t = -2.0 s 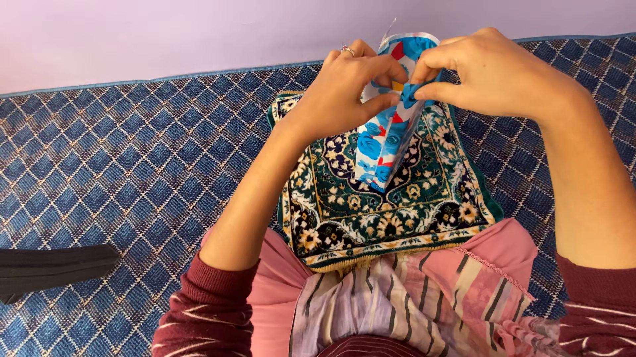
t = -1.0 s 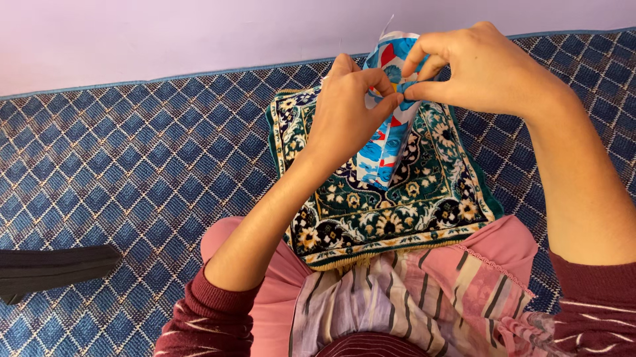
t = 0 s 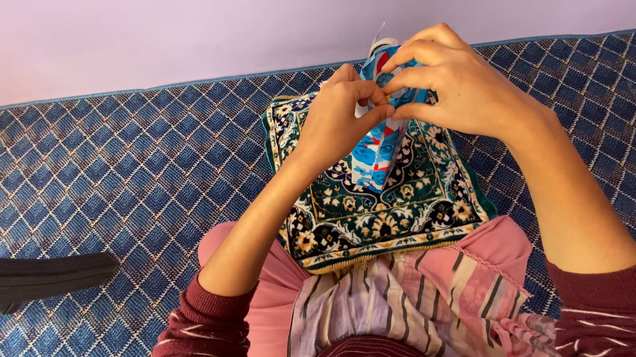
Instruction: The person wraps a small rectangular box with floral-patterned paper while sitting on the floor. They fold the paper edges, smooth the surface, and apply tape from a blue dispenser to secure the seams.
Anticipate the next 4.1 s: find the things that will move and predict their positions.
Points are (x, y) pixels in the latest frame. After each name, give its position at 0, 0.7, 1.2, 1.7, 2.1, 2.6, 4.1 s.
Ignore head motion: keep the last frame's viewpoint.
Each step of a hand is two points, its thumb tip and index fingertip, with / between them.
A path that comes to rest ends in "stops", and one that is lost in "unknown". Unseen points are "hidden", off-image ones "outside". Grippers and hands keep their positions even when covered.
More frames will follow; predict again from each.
left hand: (389, 112)/(380, 109) (390, 115)/(386, 109) (389, 115)/(394, 105) (404, 123)/(397, 109) (391, 120)/(385, 111) (392, 127)/(382, 120) (378, 112)/(375, 101)
right hand: (397, 121)/(390, 90) (409, 116)/(405, 108) (412, 102)/(400, 94) (409, 104)/(411, 80) (412, 92)/(417, 75) (416, 129)/(411, 107) (410, 121)/(416, 106)

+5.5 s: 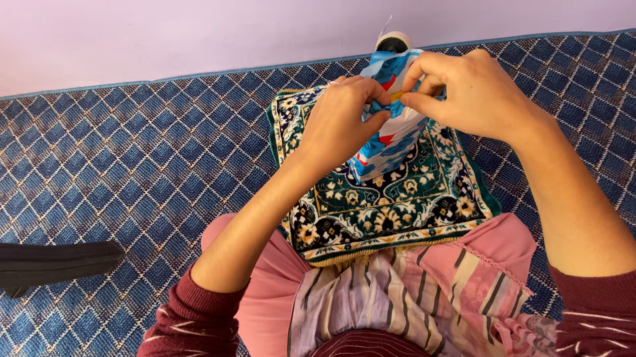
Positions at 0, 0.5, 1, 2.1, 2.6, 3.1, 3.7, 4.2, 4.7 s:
box wrapped in blue floral paper: (389, 124) (389, 125) (388, 122) (383, 121) (381, 121) (382, 123) (379, 123) (378, 120) (369, 71)
left hand: (388, 116)/(382, 103) (386, 113)/(379, 102) (373, 112)/(366, 103) (382, 119)/(387, 103) (352, 116)/(374, 91) (368, 81)/(375, 54) (359, 67)/(360, 50) (349, 72)/(352, 64) (339, 29)/(339, 27)
right hand: (410, 101)/(410, 87) (402, 120)/(397, 99) (424, 112)/(418, 89) (409, 124)/(409, 107) (415, 118)/(418, 105) (399, 83)/(402, 60) (408, 70)/(410, 58) (400, 71)/(398, 58) (406, 28)/(400, 23)

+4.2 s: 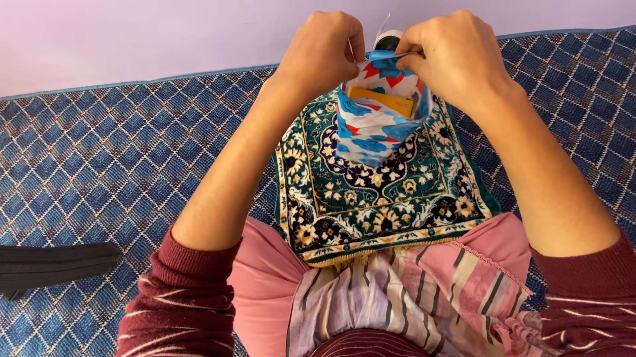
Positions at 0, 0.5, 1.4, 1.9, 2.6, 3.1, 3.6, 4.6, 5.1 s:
box wrapped in blue floral paper: (381, 114) (370, 62) (361, 139) (363, 140) (363, 135) (361, 144) (358, 145) (353, 144) (352, 142)
left hand: (349, 64)/(353, 55) (339, 18)/(339, 16) (349, 187)/(353, 183) (346, 122)/(336, 104) (337, 116)/(338, 104) (367, 124)/(371, 103) (389, 131)/(383, 103) (359, 118)/(336, 100) (369, 125)/(358, 103)
right hand: (403, 63)/(401, 48) (410, 15)/(404, 11) (391, 143)/(392, 144) (348, 86)/(354, 60) (351, 131)/(343, 101) (386, 121)/(410, 89) (391, 101)/(399, 92) (403, 105)/(419, 92) (377, 114)/(385, 95)

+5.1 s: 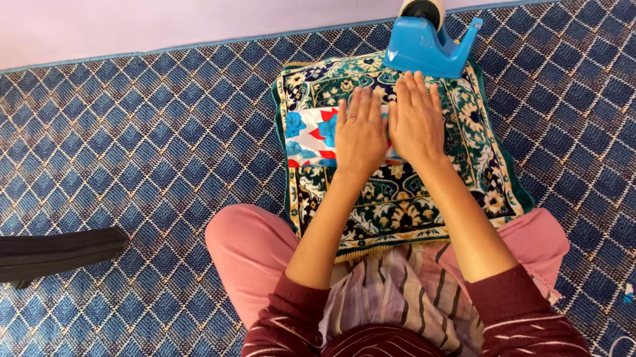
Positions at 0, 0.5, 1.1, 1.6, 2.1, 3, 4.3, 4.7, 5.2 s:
box wrapped in blue floral paper: (363, 135) (362, 134) (361, 136) (361, 135) (360, 137) (370, 115) stops
left hand: (382, 114)/(369, 88) (378, 106)/(358, 81) (377, 105)/(351, 79) (352, 110)/(325, 85) (352, 111)/(324, 93) (316, 100)/(307, 83) (353, 113)/(349, 101) (353, 116)/(345, 106) (352, 114)/(345, 101)
right hand: (392, 102)/(400, 78) (391, 103)/(403, 80) (390, 107)/(401, 82) (390, 105)/(401, 83) (389, 105)/(400, 84) (409, 133)/(427, 98) (411, 95)/(413, 86) (364, 110)/(364, 103) (364, 96)/(369, 93)

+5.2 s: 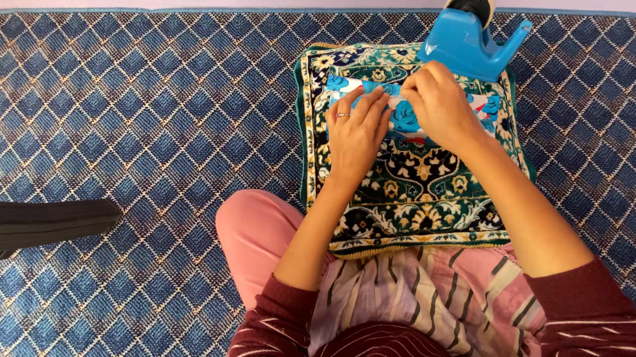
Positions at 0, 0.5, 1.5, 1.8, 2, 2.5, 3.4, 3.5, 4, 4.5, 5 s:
left hand: (389, 110)/(384, 94) (390, 110)/(385, 95) (386, 112)/(387, 95) (407, 102)/(396, 99) (410, 101)/(397, 98) (406, 93)/(392, 97) (408, 89)/(403, 91) (409, 89)/(403, 91) (401, 112)/(397, 95) stops
right hand: (403, 92)/(409, 90) (406, 84)/(410, 87) (416, 90)/(419, 88) (414, 97)/(416, 88) (416, 98)/(418, 90) (418, 96)/(420, 89) (425, 90)/(417, 92) (421, 92)/(418, 93) (421, 90)/(427, 93) (410, 99)/(413, 96) (413, 117)/(409, 105)

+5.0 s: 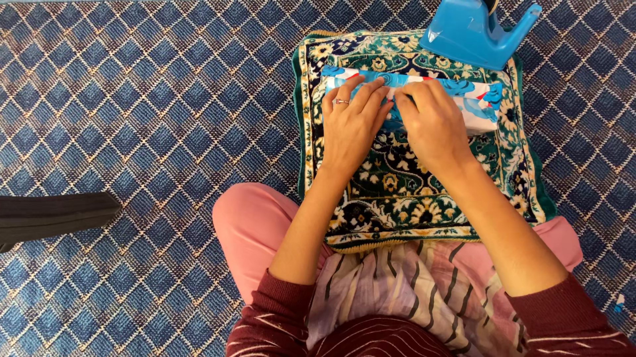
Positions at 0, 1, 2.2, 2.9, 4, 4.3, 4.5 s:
box wrapped in blue floral paper: (409, 100) (409, 99) (410, 99) (441, 69) (408, 84) (435, 63) (438, 58)
left hand: (389, 102)/(383, 85) (386, 100)/(382, 84) (357, 87)/(350, 70) (447, 119)/(375, 41) (404, 114)/(430, 69) (425, 110)/(381, 39) (437, 106)/(382, 18)
right hand: (404, 107)/(399, 95) (419, 92)/(404, 76) (408, 127)/(428, 72) (435, 136)/(483, 79) (510, 74)/(481, 69) (599, 65)/(585, 44) (516, 98)/(528, 41)

